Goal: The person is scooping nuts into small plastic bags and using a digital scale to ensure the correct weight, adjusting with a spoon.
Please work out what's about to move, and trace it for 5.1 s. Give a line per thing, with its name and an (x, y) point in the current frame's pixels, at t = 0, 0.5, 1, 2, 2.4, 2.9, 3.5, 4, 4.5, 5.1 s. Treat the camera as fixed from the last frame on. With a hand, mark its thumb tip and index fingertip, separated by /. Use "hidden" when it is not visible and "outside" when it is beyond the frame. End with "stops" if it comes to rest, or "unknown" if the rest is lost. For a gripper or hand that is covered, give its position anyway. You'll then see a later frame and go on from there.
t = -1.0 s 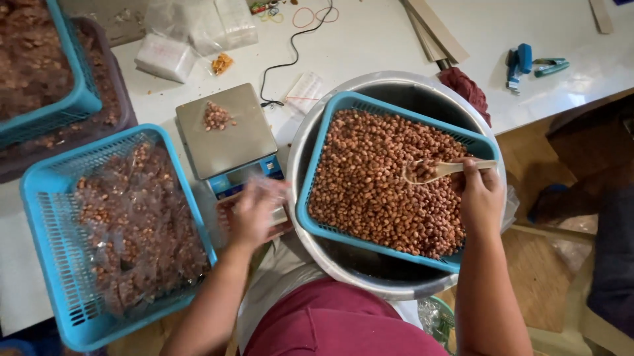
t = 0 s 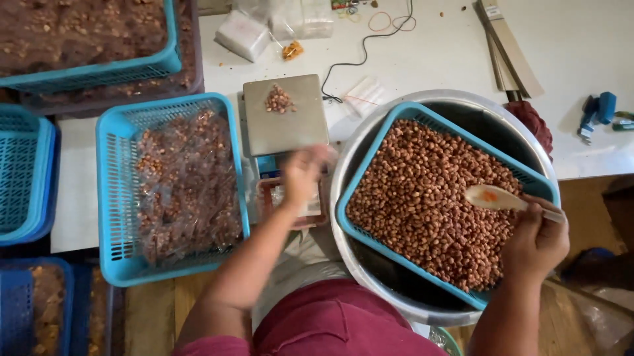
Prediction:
cream plastic spoon: (507, 202) (516, 211) (478, 209) (491, 201) (490, 197) (500, 206) (510, 209) (506, 208) (519, 219) (518, 205)
small clear bag of nuts: (279, 100) (313, 111) (391, 222) (295, 101) (289, 124) (289, 124) (289, 124) (288, 123) (167, 132) hidden
small clear bag of nuts: (319, 158) (300, 102) (293, 119) (293, 119) (365, 162) (397, 220) (383, 187) (271, 112) stops
left hand: (323, 155)/(324, 150) (314, 104)/(306, 89) (396, 243)/(412, 208) (308, 106)/(298, 84) (351, 149)/(356, 142) (402, 235)/(418, 216) (383, 188)/(393, 192) (302, 123)/(299, 124) (183, 143)/(169, 121) (294, 219)/(298, 201)
right hand: (539, 206)/(530, 201) (546, 214)/(531, 212) (508, 210)/(496, 203) (518, 200)/(509, 198) (518, 197)/(506, 195) (529, 206)/(513, 203) (543, 212)/(531, 209) (533, 209)/(528, 205) (557, 225)/(541, 222) (540, 208)/(533, 205)

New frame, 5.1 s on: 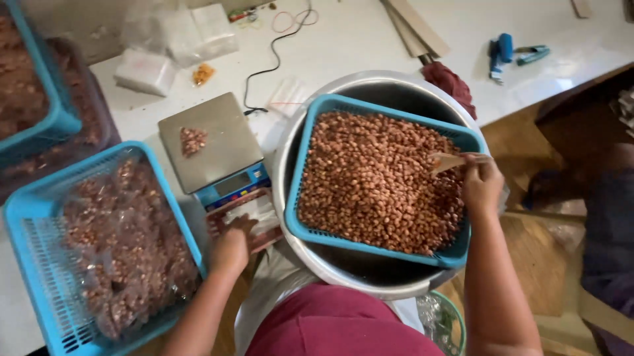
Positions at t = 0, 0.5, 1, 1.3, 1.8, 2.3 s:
cream plastic spoon: (454, 161) (433, 166) (391, 175) (378, 172) (423, 163) (428, 168)
small clear bag of nuts: hidden (246, 215) (302, 214) (334, 205) (304, 191) (209, 129)
left hand: (257, 241)/(256, 222) (259, 236)/(250, 226) (302, 210)/(302, 205) (348, 211)/(344, 199) (304, 194)/(313, 191) (232, 135)/(202, 122)
right hand: (472, 158)/(466, 158) (453, 156)/(442, 158) (412, 165)/(402, 167) (407, 166)/(397, 178) (450, 164)/(440, 161) (452, 163)/(441, 162)

